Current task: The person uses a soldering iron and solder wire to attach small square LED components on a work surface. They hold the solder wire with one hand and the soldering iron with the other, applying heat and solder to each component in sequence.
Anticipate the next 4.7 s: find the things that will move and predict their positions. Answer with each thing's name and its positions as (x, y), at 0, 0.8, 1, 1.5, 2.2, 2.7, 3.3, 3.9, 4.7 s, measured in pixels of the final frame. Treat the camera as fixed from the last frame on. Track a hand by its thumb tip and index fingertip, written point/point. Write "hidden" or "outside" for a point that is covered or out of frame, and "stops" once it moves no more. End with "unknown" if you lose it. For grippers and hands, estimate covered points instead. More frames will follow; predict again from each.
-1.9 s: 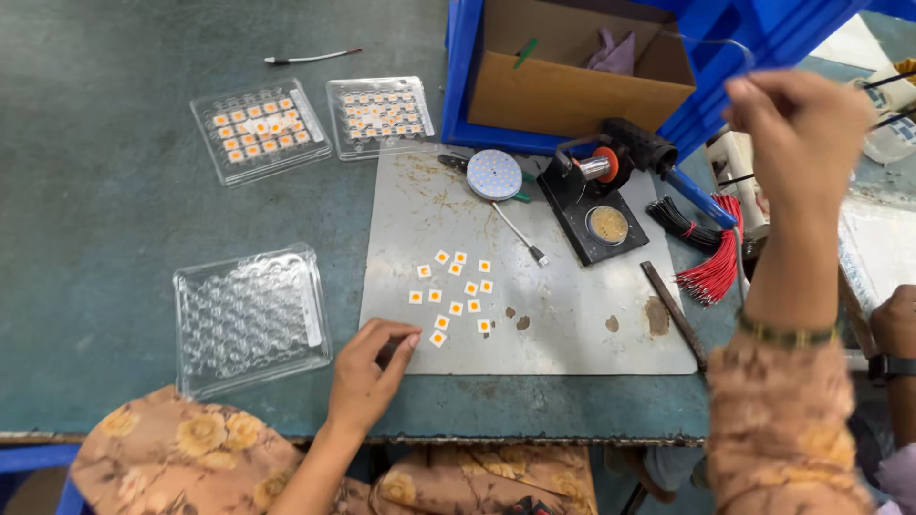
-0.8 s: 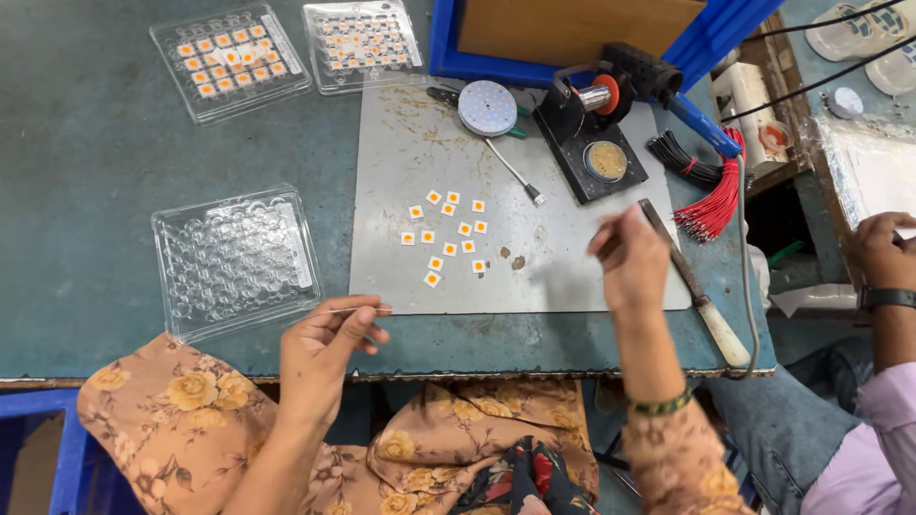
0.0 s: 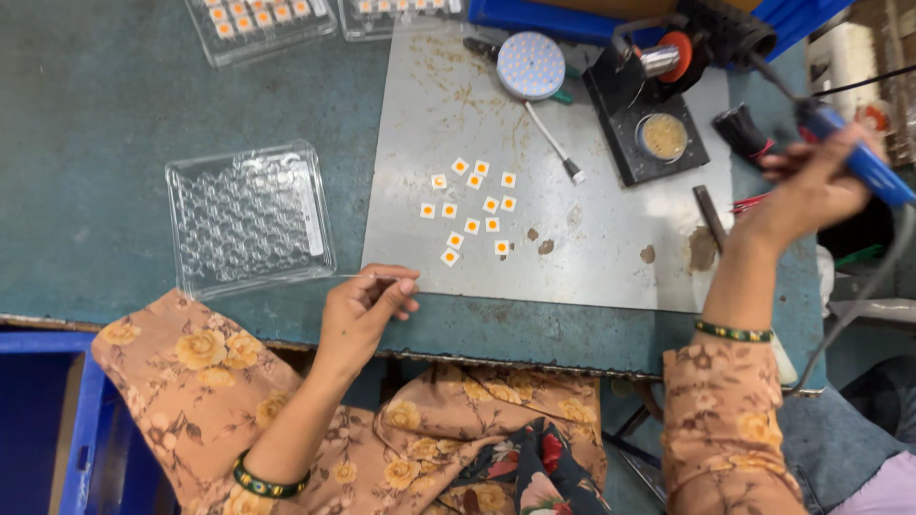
blue-handled soldering iron: (822, 119) (667, 176) (672, 140) (643, 162) (630, 175) (614, 191) (608, 196) (595, 201) (591, 203)
thin silver solder wire: (338, 276) (358, 233) (360, 245) (381, 212) (393, 178) (401, 185) stops
left hand: (407, 284)/(413, 276) (442, 235)/(439, 226) (442, 239)/(439, 234) (449, 211)/(446, 200) (476, 193)/(475, 188) (474, 197)/(473, 192) stops
right hand: (853, 140)/(848, 132) (706, 180)/(696, 174) (716, 153)/(710, 135) (682, 170)/(677, 161) (694, 178)/(680, 177) (676, 212)/(667, 193) (668, 217)/(661, 191) (649, 232)/(653, 199) (648, 233)/(649, 200)

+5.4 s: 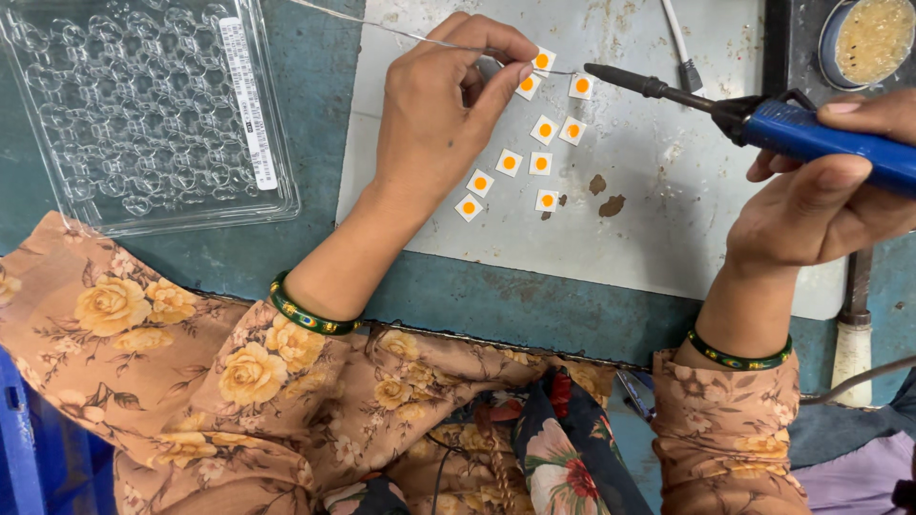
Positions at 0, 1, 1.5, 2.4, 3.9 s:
blue-handled soldering iron: (770, 126) (794, 135) (760, 146) (756, 148) (753, 175)
thin silver solder wire: (404, 33) (410, 53) (407, 61) (406, 59) (416, 62)
left hand: (521, 69)/(519, 56) (531, 90)/(525, 88) (532, 93)/(526, 87) (535, 97)/(527, 97) (533, 114)/(531, 103)
right hand: (849, 182)/(838, 123) (875, 190)/(855, 133) (831, 190)/(821, 144) (822, 193)/(822, 144) (823, 215)/(826, 169)

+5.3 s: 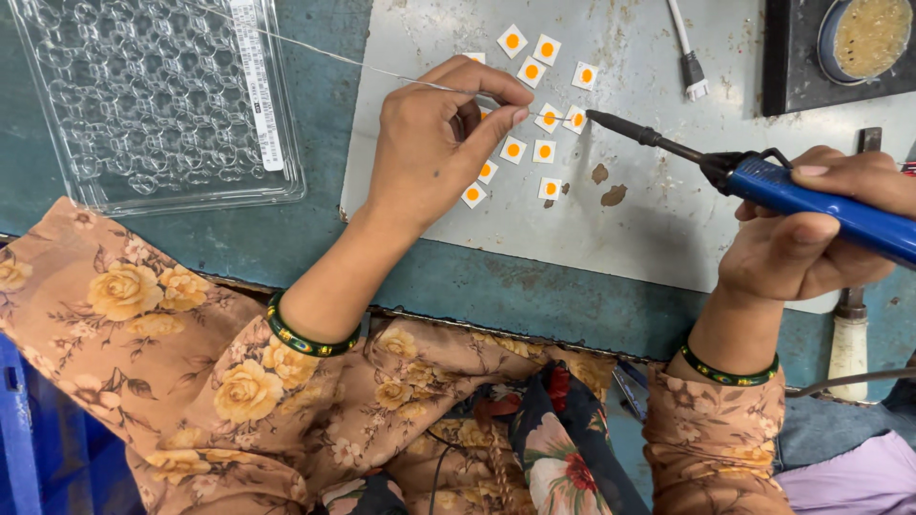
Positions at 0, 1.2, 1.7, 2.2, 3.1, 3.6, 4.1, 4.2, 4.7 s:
blue-handled soldering iron: (753, 179) (763, 188) (735, 187) (720, 201) (722, 199) (723, 200) (748, 207) (751, 205) (735, 170)
left hand: (517, 111)/(516, 105) (520, 116)/(500, 131) (520, 116)/(511, 116) (524, 117)/(514, 118) (527, 119)/(522, 113) (515, 106)/(512, 96) stops
right hand: (811, 226)/(823, 176) (830, 240)/(841, 193) (790, 238)/(798, 180) (761, 250)/(794, 202) (763, 253)/(791, 198) (762, 255)/(791, 203) (800, 265)/(813, 218) (808, 262)/(821, 212) (791, 216)/(809, 169)

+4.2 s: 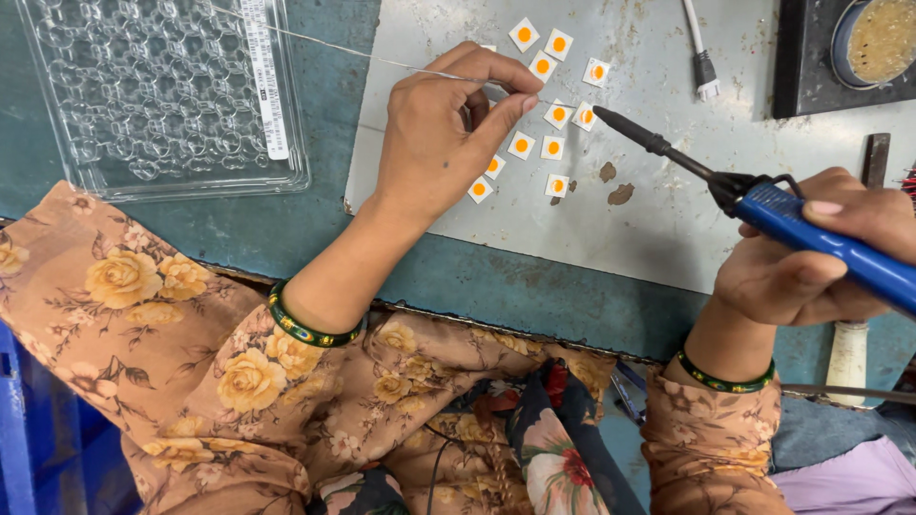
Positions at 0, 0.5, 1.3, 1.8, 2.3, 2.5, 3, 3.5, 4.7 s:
blue-handled soldering iron: (766, 207) (750, 171) (738, 174) (734, 177) (770, 192) (750, 193) (739, 193) (734, 199) (727, 191)
thin silver solder wire: (405, 66) (402, 61) (398, 61) (397, 60) (405, 61) (405, 63) (405, 65) (405, 68) (386, 104)
left hand: (528, 98)/(525, 89) (519, 98)/(522, 88) (521, 96)/(516, 93) (520, 96)/(516, 95) (528, 118)/(524, 113) (526, 118)/(520, 120) (527, 117)/(516, 123) (527, 118)/(522, 118) (510, 134)/(510, 127)
right hand: (822, 267)/(837, 216) (806, 220)/(826, 172) (789, 220)/(824, 172) (779, 223)/(820, 170) (838, 241)/(843, 192) (810, 237)/(817, 193) (799, 239)/(807, 189) (792, 251)/(804, 199) (799, 230)/(810, 183)

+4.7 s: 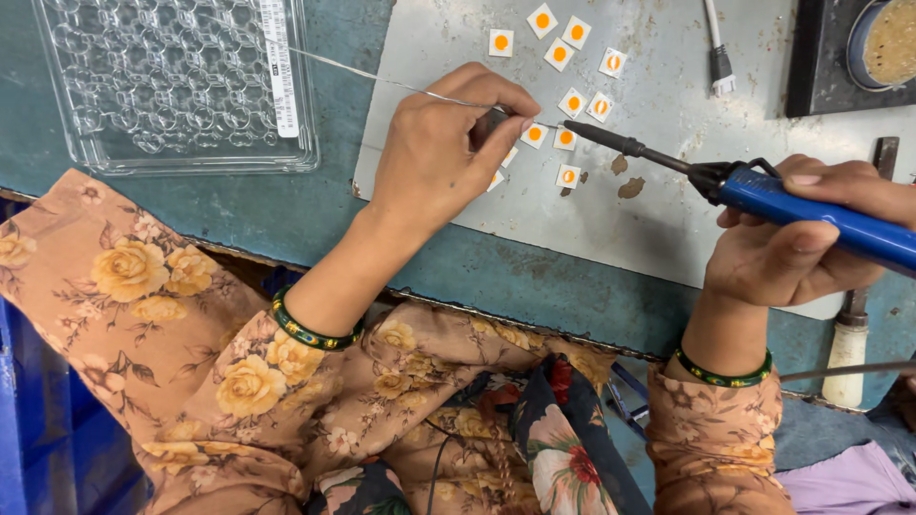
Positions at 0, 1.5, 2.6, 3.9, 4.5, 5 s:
thin silver solder wire: (395, 83) (396, 84) (398, 126) (396, 120) (398, 119) (381, 107)
left hand: (524, 120)/(524, 113) (527, 117)/(523, 112) (544, 146)/(536, 139) (530, 132)/(532, 124) (530, 134)/(533, 121) (516, 124)/(514, 115)
right hand: (818, 233)/(832, 185) (829, 242)/(832, 198) (822, 247)/(838, 211) (811, 235)/(819, 190) (804, 241)/(814, 193) (842, 230)/(838, 188)

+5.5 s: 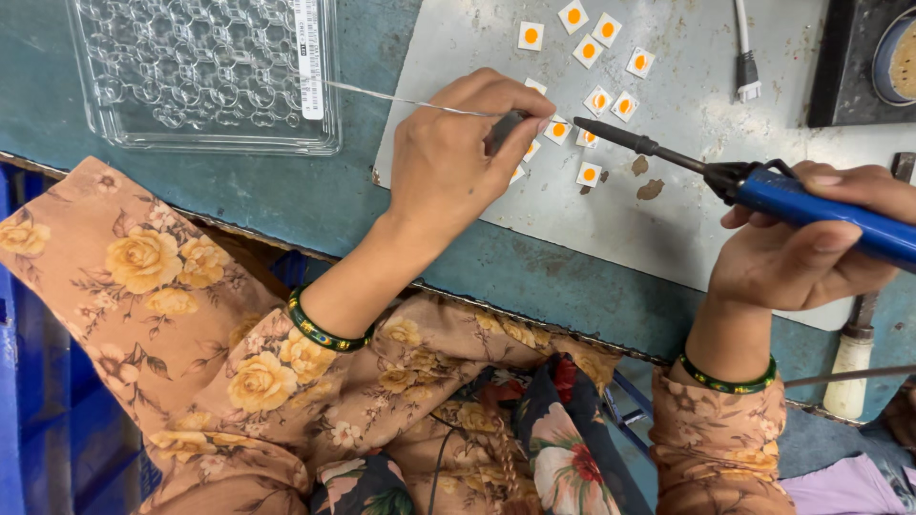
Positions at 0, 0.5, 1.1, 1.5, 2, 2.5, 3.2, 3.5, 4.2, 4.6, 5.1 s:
blue-handled soldering iron: (763, 190) (754, 195) (746, 199) (758, 202) (729, 204) (721, 204) (723, 208) (720, 207) (731, 220) (783, 202) (758, 205)
thin silver solder wire: (405, 100) (408, 94) (405, 94) (389, 88) (392, 101) (391, 102) (389, 100) (388, 101) (387, 101) (394, 94) (435, 50)
left hand: (543, 119)/(543, 111) (546, 121)/(546, 114) (542, 118)/(543, 111) (527, 121)/(522, 113) (528, 127)/(522, 117) (526, 128)/(523, 121) (524, 119)/(519, 111) (522, 116)/(518, 109) (521, 117)/(516, 110) (529, 119)/(526, 106) (546, 114)/(550, 107)
right hand: (837, 235)/(841, 190) (823, 243)/(831, 193) (808, 249)/(819, 199) (824, 250)/(826, 203) (784, 251)/(802, 199) (778, 254)/(797, 197) (786, 260)/(799, 209) (778, 262)/(800, 208) (786, 275)/(798, 225) (860, 253)/(861, 202) (827, 252)/(836, 206)

